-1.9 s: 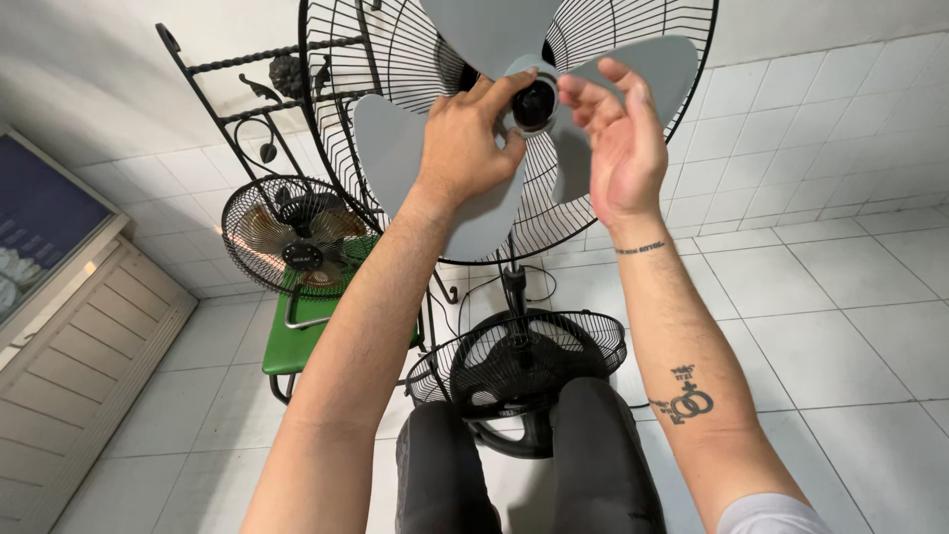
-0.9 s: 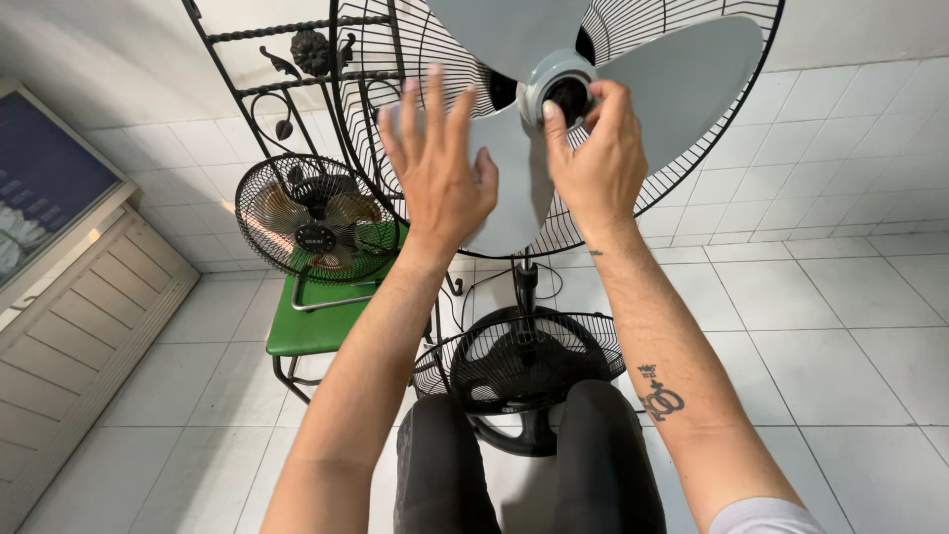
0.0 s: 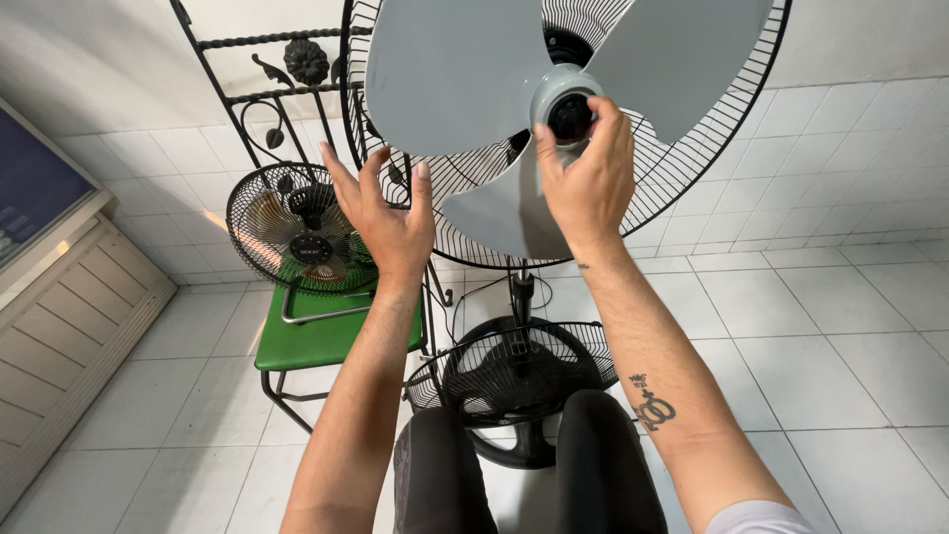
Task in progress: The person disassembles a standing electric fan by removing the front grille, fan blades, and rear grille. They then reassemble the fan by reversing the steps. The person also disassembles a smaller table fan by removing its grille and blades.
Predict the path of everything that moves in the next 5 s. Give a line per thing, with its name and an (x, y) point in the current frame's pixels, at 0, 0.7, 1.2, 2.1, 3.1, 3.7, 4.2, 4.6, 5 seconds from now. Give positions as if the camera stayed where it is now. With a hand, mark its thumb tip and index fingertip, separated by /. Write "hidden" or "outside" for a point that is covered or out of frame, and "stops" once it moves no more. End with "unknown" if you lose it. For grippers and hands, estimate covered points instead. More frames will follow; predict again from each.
large black front grille: (513, 372) (513, 372) (513, 372) (513, 372) (513, 372) (518, 359) (530, 343) (542, 315) (541, 307)
left hand: (423, 170)/(389, 154) (407, 141)/(405, 147) (409, 146)/(409, 151) (413, 146)/(415, 155) (423, 259)/(403, 240) (459, 332)/(450, 323) (430, 306)/(433, 311) (371, 297)/(380, 300) (359, 295)/(370, 300)
right hand: (542, 131)/(589, 103) (551, 117)/(576, 100) (562, 91)/(566, 138) (566, 132)/(620, 139) (541, 316)/(557, 302) (561, 314)/(577, 301) (648, 276)/(640, 279) (760, 262)/(742, 256) (739, 246)/(715, 254)

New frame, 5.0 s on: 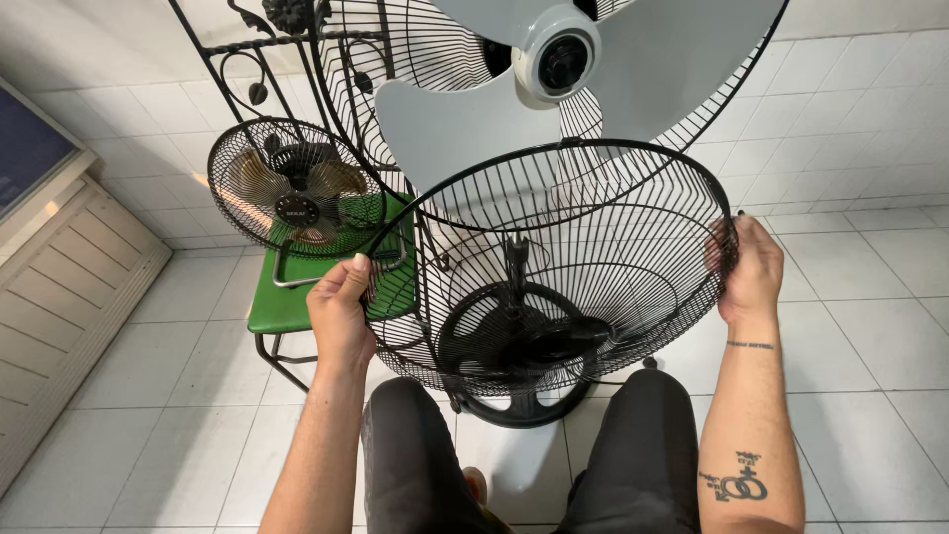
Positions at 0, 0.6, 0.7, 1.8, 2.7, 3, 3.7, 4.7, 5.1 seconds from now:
large black front grille: (544, 274) (549, 266) (550, 260) (640, 106) (635, 17) outside (633, 14) outside outside
left hand: (358, 257)/(370, 263) (366, 231)/(365, 250) (366, 220)/(364, 244) (374, 5)/(365, 62) outside outside outside outside outside
right hand: (748, 218)/(723, 226) (761, 190)/(742, 207) (763, 182)/(743, 199) outside/(845, 31) outside outside outside outside outside

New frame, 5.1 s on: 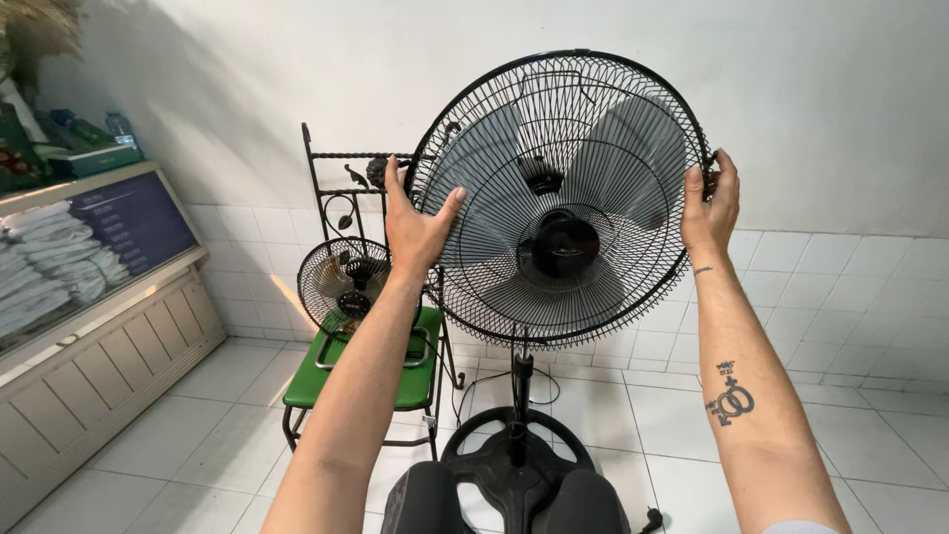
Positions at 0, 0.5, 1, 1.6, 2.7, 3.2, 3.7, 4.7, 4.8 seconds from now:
large black front grille: (560, 208) (561, 208) (559, 219) (581, 221) (585, 226) (587, 230) (583, 226) (505, 269) (505, 269)
left hand: (466, 191)/(388, 158) (465, 191)/(404, 171) (455, 200)/(397, 178) (472, 278)/(425, 271) (511, 332)/(469, 320) (515, 326)/(496, 301) (519, 325)/(498, 303) (334, 358)/(317, 355) (325, 359)/(301, 357)
right hand: (692, 169)/(721, 151) (692, 172)/(719, 155) (692, 169)/(707, 149) (649, 311)/(646, 320) (611, 331)/(561, 338) (609, 331)/(564, 339) (597, 322)/(559, 325) (456, 355)/(470, 360) (443, 355)/(459, 365)

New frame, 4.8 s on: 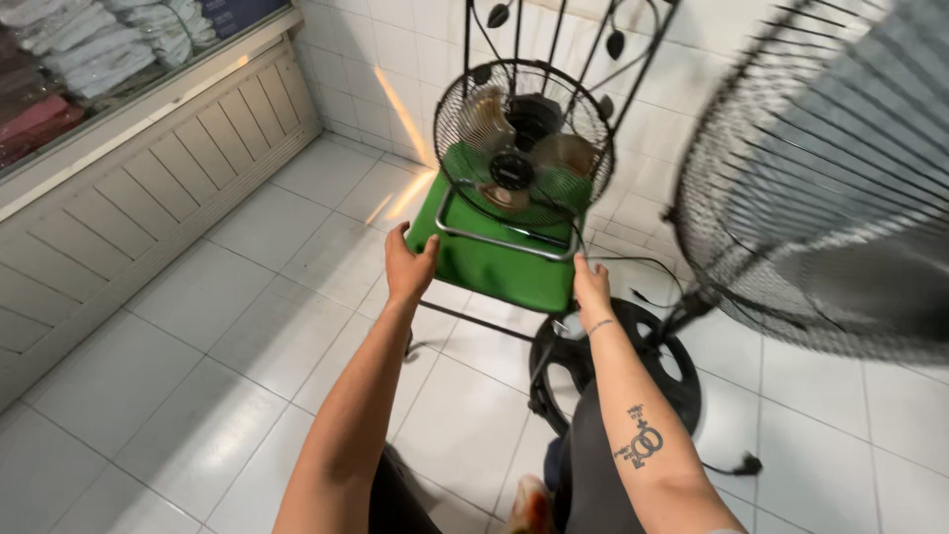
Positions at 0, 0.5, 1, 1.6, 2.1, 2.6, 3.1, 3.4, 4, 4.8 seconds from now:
iron chair with green seat: (501, 245) (501, 240) (501, 238) (494, 261) (486, 270) stops
small table fan: (520, 148) (520, 148) (520, 148) (520, 148) (520, 148) (505, 189) stops
small black front grille: (515, 160) (515, 160) (515, 160) (515, 160) (515, 160) (503, 201) stops
black-handled screwdriver: (543, 237) (543, 237) (543, 237) (557, 258) (598, 247) (620, 175) (612, 176) (604, 196) (593, 235) (561, 276)
left hand: (436, 237)/(406, 223) (437, 230)/(419, 239) (442, 237)/(422, 246) (423, 267)/(404, 282) (388, 185)/(388, 180) (427, 110)/(423, 136) (434, 116)/(424, 146) (436, 117)/(419, 147) (405, 175)/(421, 185) (449, 244)/(471, 237)
right hand: (580, 253)/(592, 263) (555, 238)/(582, 243) (558, 241)/(579, 228) (549, 261)/(557, 260) (618, 221)/(615, 224) (608, 148)/(615, 185) (612, 145)/(615, 178) (625, 158)/(620, 179) (617, 199)/(603, 212) (573, 246)/(562, 257)

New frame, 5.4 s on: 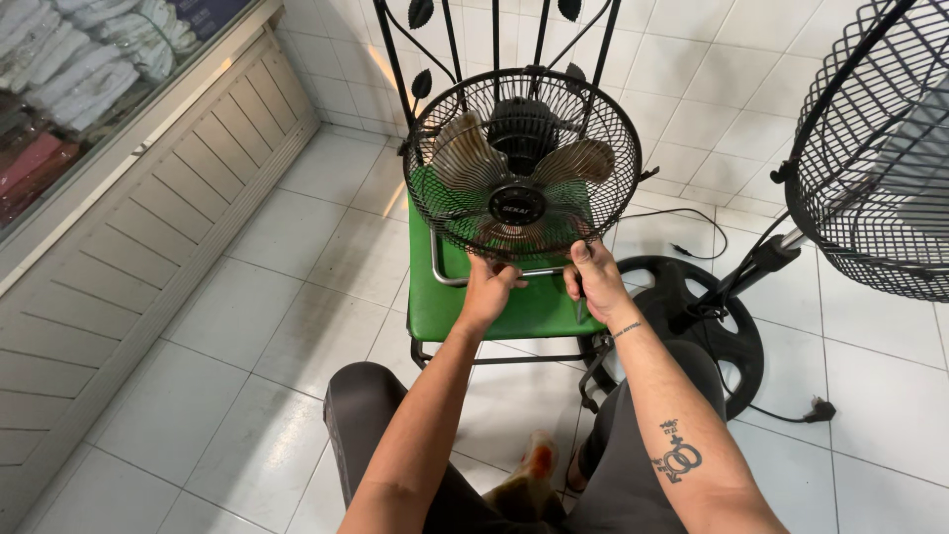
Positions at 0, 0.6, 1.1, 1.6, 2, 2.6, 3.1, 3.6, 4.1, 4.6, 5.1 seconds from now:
small black front grille: (517, 188) (523, 184) (525, 181) (524, 186) (530, 180) (530, 190) (526, 176) (468, 26) outside (502, 59) (498, 84)
black-handled screwdriver: (580, 282) (604, 243) (615, 242) (630, 225) (624, 224) (660, 193) (684, 179) (718, 13) outside (620, 38) (594, 72)
left hand: (513, 267)/(494, 236) (476, 247)/(407, 196) (475, 245)/(411, 196) (466, 219)/(403, 182) (471, 215)/(405, 177) (407, 153)/(407, 158) (372, 126)/(374, 135) outside outside (391, 18)/(387, 33) (408, 60)/(401, 72)
right hand: (578, 242)/(573, 259) (582, 229)/(634, 188) (594, 225)/(636, 185) (609, 202)/(640, 165) (601, 200)/(646, 162) (657, 159)/(642, 173) (682, 142)/(667, 162) outside outside (602, 18)/(599, 32) (580, 56)/(578, 72)

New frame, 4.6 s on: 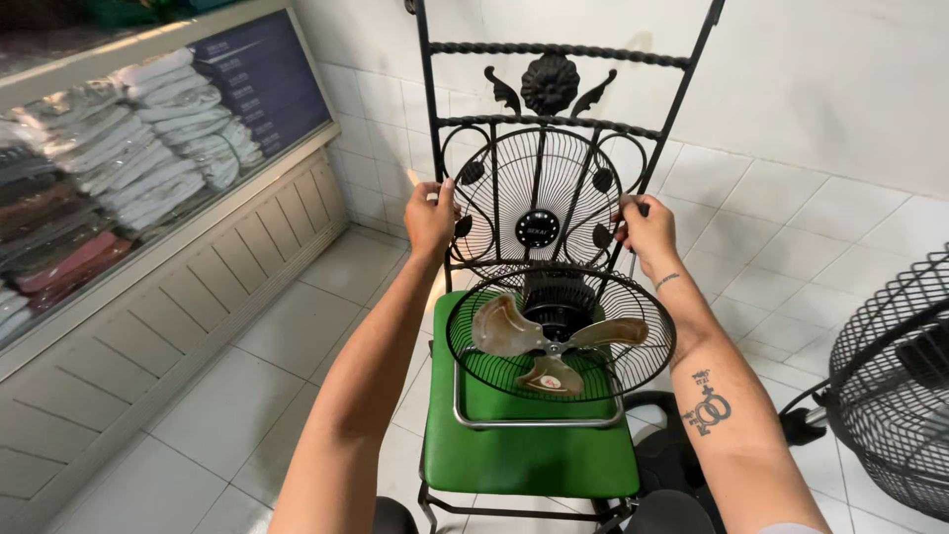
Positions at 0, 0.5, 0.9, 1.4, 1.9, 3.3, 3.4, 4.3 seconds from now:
small table fan: (555, 341) (555, 341) (555, 341) (555, 341) (549, 316) (554, 304) (554, 306) (536, 316)
black-handled screwdriver: (638, 212) (613, 232) (668, 264) (691, 342) (670, 360) (676, 338) (671, 338) (648, 344)
left hand: (449, 180)/(442, 189) (455, 206)/(446, 214) (418, 246)/(416, 243) (469, 328)/(457, 309) (474, 343)/(461, 319) (475, 354)/(476, 348) (478, 359)/(478, 352) (520, 394)/(493, 342)
right hand: (623, 196)/(619, 206) (601, 219)/(599, 230) (655, 252)/(651, 249) (685, 317)/(680, 325) (652, 339)/(660, 327) (658, 316)/(651, 309) (651, 318)/(645, 308) (634, 330)/(624, 325)

